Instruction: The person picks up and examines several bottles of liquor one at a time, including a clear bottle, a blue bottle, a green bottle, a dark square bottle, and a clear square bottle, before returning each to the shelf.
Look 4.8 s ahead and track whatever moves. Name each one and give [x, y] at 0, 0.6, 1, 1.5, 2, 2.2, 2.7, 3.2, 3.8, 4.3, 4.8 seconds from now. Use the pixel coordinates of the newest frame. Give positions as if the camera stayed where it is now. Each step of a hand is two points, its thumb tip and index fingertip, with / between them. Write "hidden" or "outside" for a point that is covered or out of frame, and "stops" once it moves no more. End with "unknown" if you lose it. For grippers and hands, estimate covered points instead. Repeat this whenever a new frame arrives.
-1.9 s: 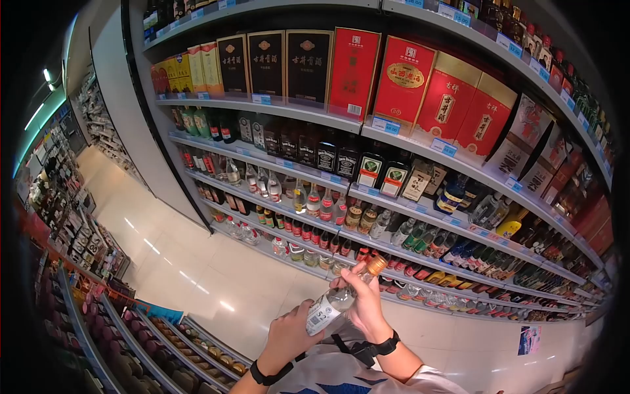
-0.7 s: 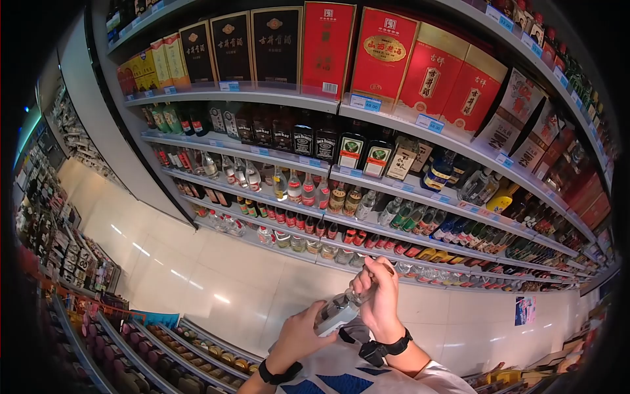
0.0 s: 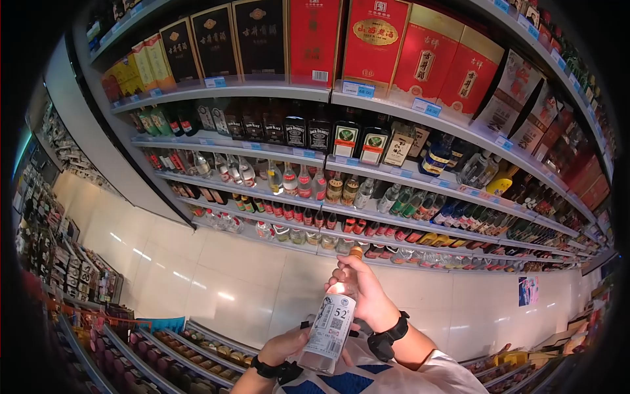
clear bottle with white label and gold cap: [334, 317] [344, 293] [359, 277] [400, 216] [388, 193] [386, 192] [381, 191] [380, 193] [384, 192] [390, 195] [395, 199]
left hand: [303, 331]/[350, 321] [341, 313]/[336, 286] [351, 294]/[351, 264] [313, 299]/[302, 283] [329, 287]/[313, 276] [338, 292]/[322, 284] [347, 286]/[332, 281] [344, 288]/[328, 284] [348, 287]/[334, 280] stops
right hand: [343, 256]/[347, 271] [349, 283]/[351, 281] [365, 279]/[370, 271] [398, 224]/[401, 218] [387, 203]/[388, 195] [387, 198]/[387, 191] [379, 194]/[381, 188] [378, 188]/[380, 186] [384, 190]/[383, 188] [394, 192]/[396, 189] [392, 197]/[397, 196]

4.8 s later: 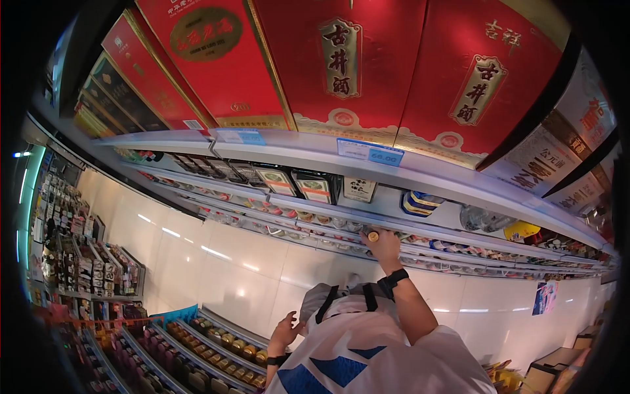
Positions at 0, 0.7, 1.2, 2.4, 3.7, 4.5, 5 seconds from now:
clear bottle with white label and gold cap: [369, 235] [356, 272] [324, 314] [318, 354] [322, 359] [358, 309] [383, 249]
left hand: [304, 323]/[294, 312] [306, 306]/[297, 290] [316, 343]/[319, 310] [290, 369]/[313, 350] [303, 375]/[310, 350] [301, 337]/[304, 314] [302, 304]/[296, 282]
right hand: [364, 234]/[373, 229] [370, 269]/[370, 267] [332, 285]/[331, 286] [362, 321]/[360, 319] [376, 342]/[370, 328] [348, 315]/[350, 310] [372, 261]/[375, 254]

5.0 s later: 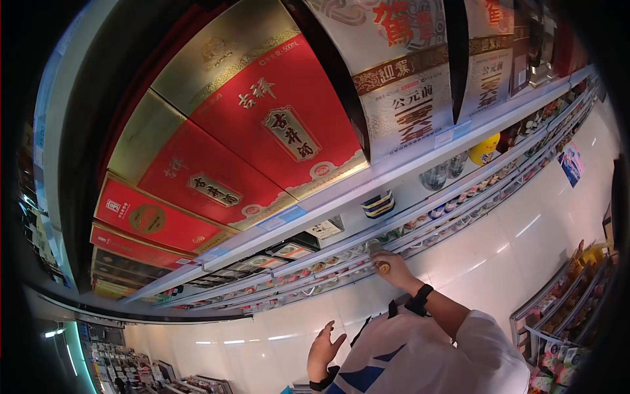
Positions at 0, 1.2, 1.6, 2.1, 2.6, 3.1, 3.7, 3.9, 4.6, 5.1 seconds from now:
clear bottle with white label and gold cap: [378, 256] hidden hidden hidden hidden hidden hidden hidden [368, 239] [368, 239]
glass bottle with yellow label and gold cap: [310, 266] [310, 266] [310, 266] [310, 266] [310, 266] [308, 271] [306, 279] [307, 303] [309, 344] [361, 371]
left hand: [345, 336]/[332, 322] [356, 330]/[343, 320] [332, 342]/[322, 332] [302, 357]/[294, 347] [288, 355]/[283, 345] [285, 345]/[281, 336] [286, 349]/[279, 339] [295, 347]/[285, 332] [299, 382]/[301, 356] outside/[369, 388]
right hand: [376, 271]/[375, 265] [357, 247]/[360, 237] [359, 243]/[360, 238] [349, 261]/[353, 253] [313, 292]/[313, 280] [295, 270]/[297, 263] [293, 288]/[297, 283] [295, 304]/[301, 302] [283, 336]/[289, 334] [338, 380]/[337, 374]

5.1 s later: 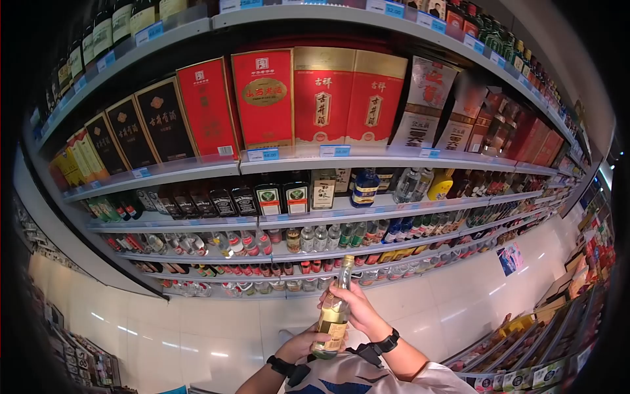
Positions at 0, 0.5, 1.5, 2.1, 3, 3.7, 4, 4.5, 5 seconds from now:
glass bottle with yellow label and gold cap: [334, 313] [364, 348] [379, 347] [371, 357] [387, 358] [395, 363] [388, 360] [378, 357] [346, 335]
left hand: [330, 339]/[345, 326] [366, 364]/[377, 359] [389, 372]/[392, 355] [380, 386]/[383, 364] [387, 384]/[389, 363] [396, 386]/[404, 374] [387, 378]/[402, 371] [379, 379]/[379, 361] [346, 356]/[332, 333]
right hand: [335, 288]/[330, 288] [382, 317]/[375, 318] [434, 330]/[423, 325] [431, 346]/[423, 341] [427, 353]/[427, 341] [436, 347]/[413, 337] [429, 337]/[401, 333] [408, 320]/[407, 327] [361, 313]/[361, 320]

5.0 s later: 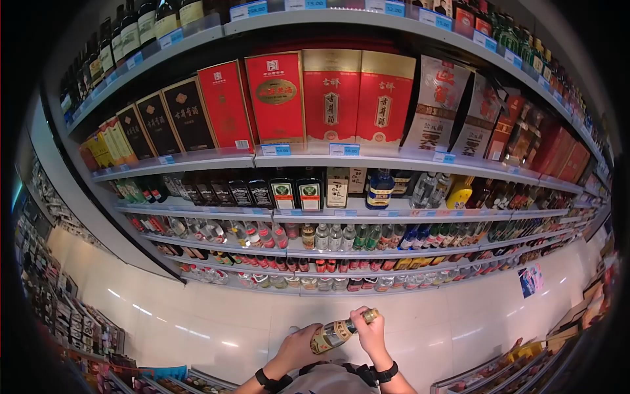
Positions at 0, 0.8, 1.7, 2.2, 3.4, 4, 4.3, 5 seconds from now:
glass bottle with yellow label and gold cap: [337, 333] [274, 295] [290, 246] [292, 236] [290, 237] [292, 240] stops
left hand: [330, 354]/[323, 328] [262, 305]/[256, 284] [247, 308]/[243, 298] [244, 299]/[240, 290] [248, 304]/[246, 297] [246, 315]/[243, 307] [246, 316]/[242, 308] [247, 324]/[249, 325]
right hand: [351, 312]/[351, 320] [264, 282]/[270, 279] [289, 246]/[292, 241] [289, 236]/[288, 232] [285, 230]/[291, 227] [291, 229]/[295, 226] [309, 271]/[311, 264] outside

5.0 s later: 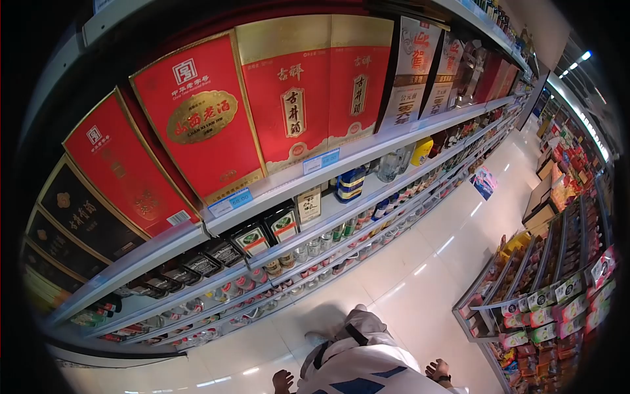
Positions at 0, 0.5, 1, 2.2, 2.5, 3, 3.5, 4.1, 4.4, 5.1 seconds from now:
blue bottle with white label: [379, 210] [379, 210] [379, 210] hidden hidden [411, 207] [487, 222] [521, 223] [523, 222] [526, 226]
left hand: [284, 371]/[286, 370] [308, 350]/[304, 349] [356, 326]/[351, 325] [387, 197]/[383, 198] [386, 201]/[383, 200] [414, 194]/[416, 201] [505, 200]/[509, 212] [533, 230]/[535, 233] [543, 226]/[539, 225] [547, 211]/[539, 219]
right hand: [438, 359]/[436, 360] [428, 296]/[426, 291] [468, 299]/[465, 300] [465, 250]/[464, 247] [471, 242]/[470, 240] [480, 229]/[478, 227] [481, 205]/[472, 212] [528, 216]/[523, 196] [529, 211]/[515, 206] [529, 228]/[519, 216]

